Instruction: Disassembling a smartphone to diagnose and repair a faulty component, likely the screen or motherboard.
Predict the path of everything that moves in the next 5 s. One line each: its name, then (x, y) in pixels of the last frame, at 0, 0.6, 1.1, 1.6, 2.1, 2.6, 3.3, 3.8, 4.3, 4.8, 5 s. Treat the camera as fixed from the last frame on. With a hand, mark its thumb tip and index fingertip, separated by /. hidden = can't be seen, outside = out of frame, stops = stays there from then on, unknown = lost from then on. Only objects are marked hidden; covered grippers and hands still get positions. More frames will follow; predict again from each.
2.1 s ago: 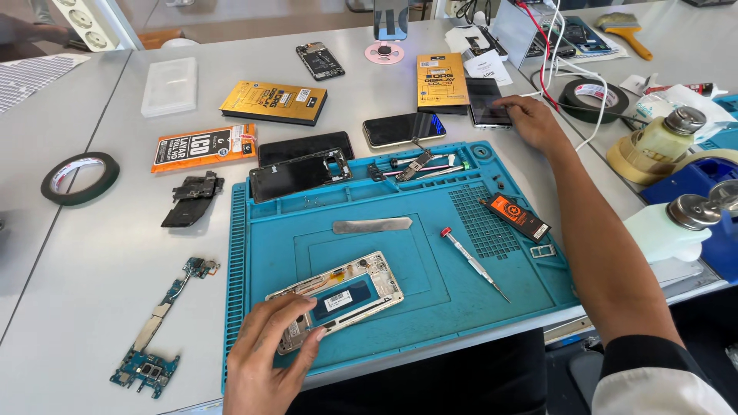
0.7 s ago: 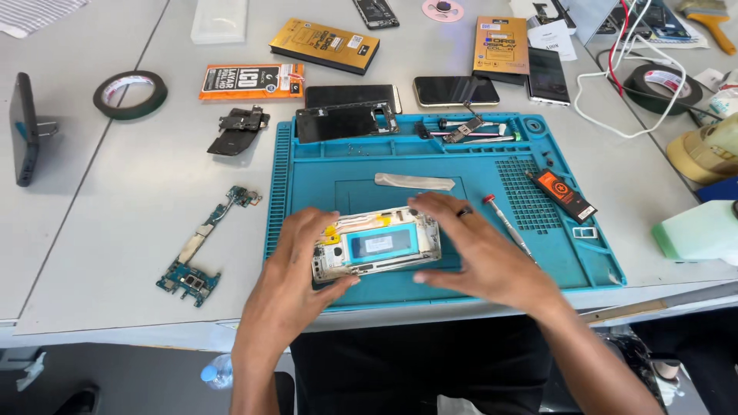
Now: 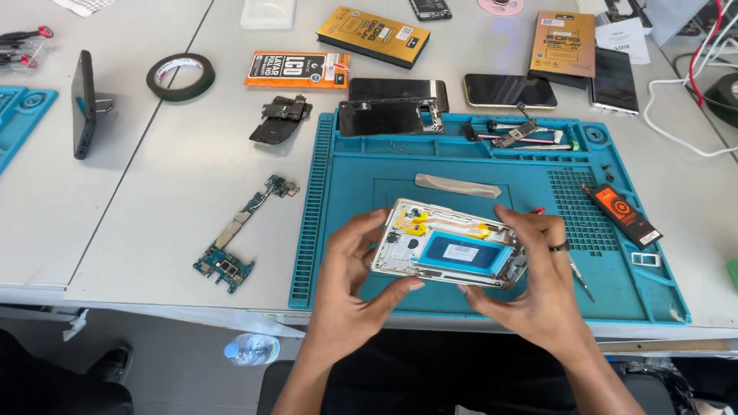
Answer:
white phone frame with blue center: (450, 246) (444, 247) (422, 259) (428, 265) stops
red-capped precision screwdriver: (573, 266) (573, 266) (565, 242) (556, 135) (565, 159) stops
flat metal pry tool: (458, 186) (458, 186) (458, 186) (458, 186) (460, 177) (533, 182) (517, 212) (530, 251) (508, 208) (495, 198) (495, 198)
left hand: (415, 285)/(378, 216) (409, 283)/(379, 205) (390, 289)/(377, 220) (402, 297)/(382, 232) (407, 303)/(386, 231) (408, 300)/(388, 232) (406, 299)/(385, 229) (407, 301)/(386, 233) (407, 298)/(383, 236) (406, 294)/(389, 230) (411, 300)/(389, 234)
right hand: (465, 288)/(499, 211) (459, 287)/(492, 212) (546, 252)/(554, 222) (582, 135)/(561, 130) (492, 196)/(473, 187) (498, 215)/(507, 204) (479, 231)/(483, 224) (490, 241)/(483, 243) (518, 233)/(511, 208) (490, 246)/(464, 239) (493, 244)/(474, 241)

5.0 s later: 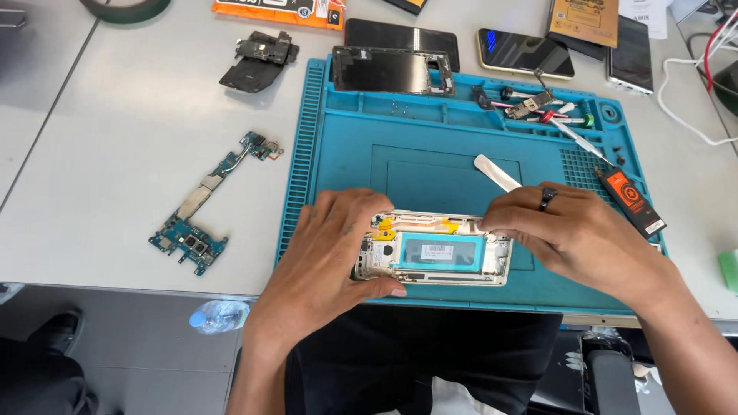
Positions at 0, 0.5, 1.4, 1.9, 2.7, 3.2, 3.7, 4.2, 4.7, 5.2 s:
right hand: (504, 229)/(484, 225) (498, 221)/(489, 220) (491, 233)/(484, 220) (504, 209)/(478, 218) (498, 210)/(481, 221) (512, 224)/(478, 222) (509, 227)/(482, 222) (479, 235)/(469, 242) (503, 232)/(473, 230) (518, 220)/(489, 229)

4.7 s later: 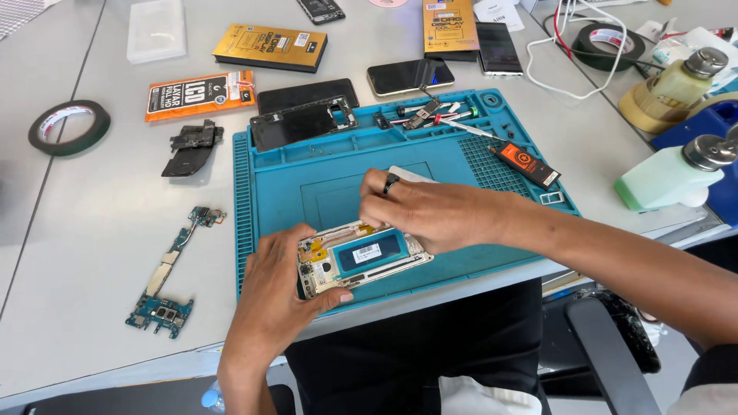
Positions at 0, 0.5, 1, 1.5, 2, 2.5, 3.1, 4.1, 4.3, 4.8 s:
red-capped precision screwdriver: (467, 128) (467, 128) (467, 128) (467, 128) (467, 128) (467, 128) (467, 128) (430, 185) (415, 189) (400, 227)
right hand: (413, 221)/(381, 226) (418, 208)/(388, 221) (404, 221)/(371, 229) (403, 226)/(372, 235) (407, 232)/(372, 236) (423, 222)/(417, 225) (496, 125)/(486, 124) (418, 205)/(422, 145) (406, 205)/(400, 166) (435, 203)/(386, 238)

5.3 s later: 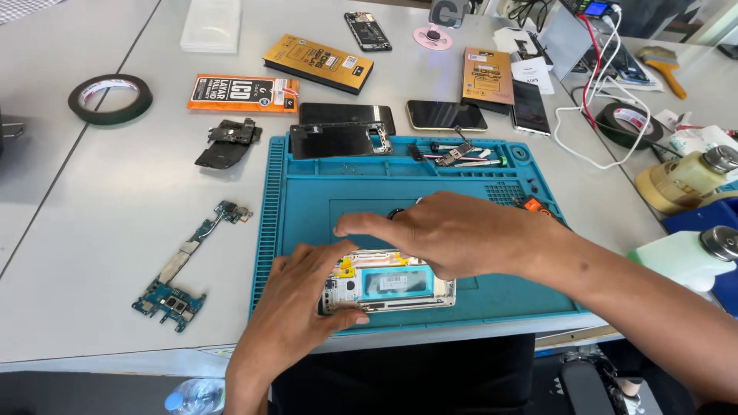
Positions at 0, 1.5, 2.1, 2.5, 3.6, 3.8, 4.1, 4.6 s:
white phone frame with blue center: (389, 280) (387, 276) (387, 278) (388, 277) (390, 280) (394, 276) (385, 247) hidden
red-capped precision screwdriver: hidden (470, 237) (453, 215) (452, 214) (464, 226) stops
left hand: (370, 313)/(358, 248) (369, 311)/(346, 250) (366, 311)/(349, 254) (367, 309)/(350, 252) (369, 316)/(354, 259) (374, 311)/(359, 253) (371, 291)/(347, 221) (348, 216)/(344, 220)
right hand: (434, 244)/(347, 232) (481, 255)/(469, 240) (480, 252)/(475, 245) (478, 251)/(471, 241) (540, 365)/(537, 366) (465, 370)/(456, 363) (390, 312)/(386, 307) (300, 207)/(296, 203)

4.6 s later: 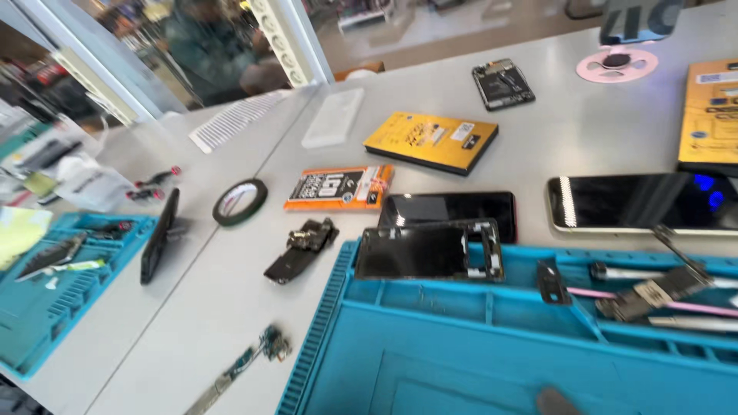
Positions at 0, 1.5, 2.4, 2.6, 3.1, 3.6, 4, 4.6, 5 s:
white phone frame with blue center: hidden (434, 358) outside outside outside outside outside outside outside
black-capped silver screwdriver: (646, 274) (646, 274) (646, 274) (646, 274) (646, 274) (646, 274) (646, 274) (646, 274) (652, 318)
left hand: (381, 400)/(389, 394) (405, 404)/(389, 315) outside outside outside outside outside outside outside
right hand: (422, 296)/(419, 289) outside outside outside outside outside outside outside (687, 337)/(659, 321)

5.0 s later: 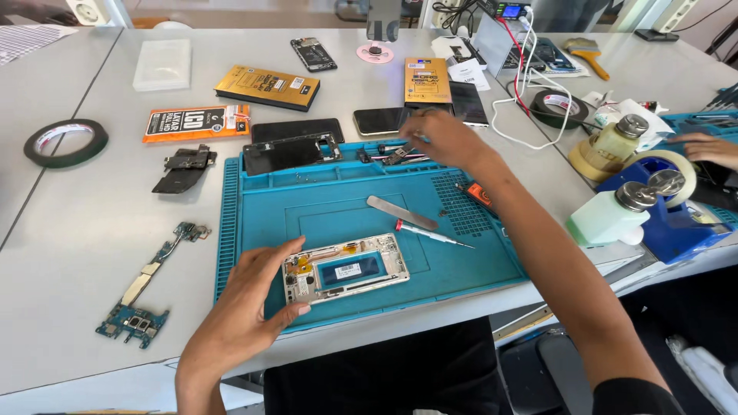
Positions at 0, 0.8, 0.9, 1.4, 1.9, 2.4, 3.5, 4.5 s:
white phone frame with blue center: (346, 269) (336, 271) (333, 269) (342, 272) (324, 280) (316, 280) (303, 281) (337, 275)
black-capped silver screwdriver: (400, 148) (393, 126) (389, 117) (430, 236) (348, 269) (307, 271) hidden (295, 268)
left hand: (307, 300)/(302, 240) (304, 310)/(291, 231) (301, 307)/(290, 231) (299, 308)/(303, 258) (291, 296)/(304, 267) stops
right hand: (410, 140)/(402, 138) (389, 105)/(388, 94) (396, 97)/(396, 85) (451, 249)/(428, 238) (379, 237)/(335, 258) (344, 242)/(315, 258) (322, 251)/(318, 267) (318, 235)/(310, 249)

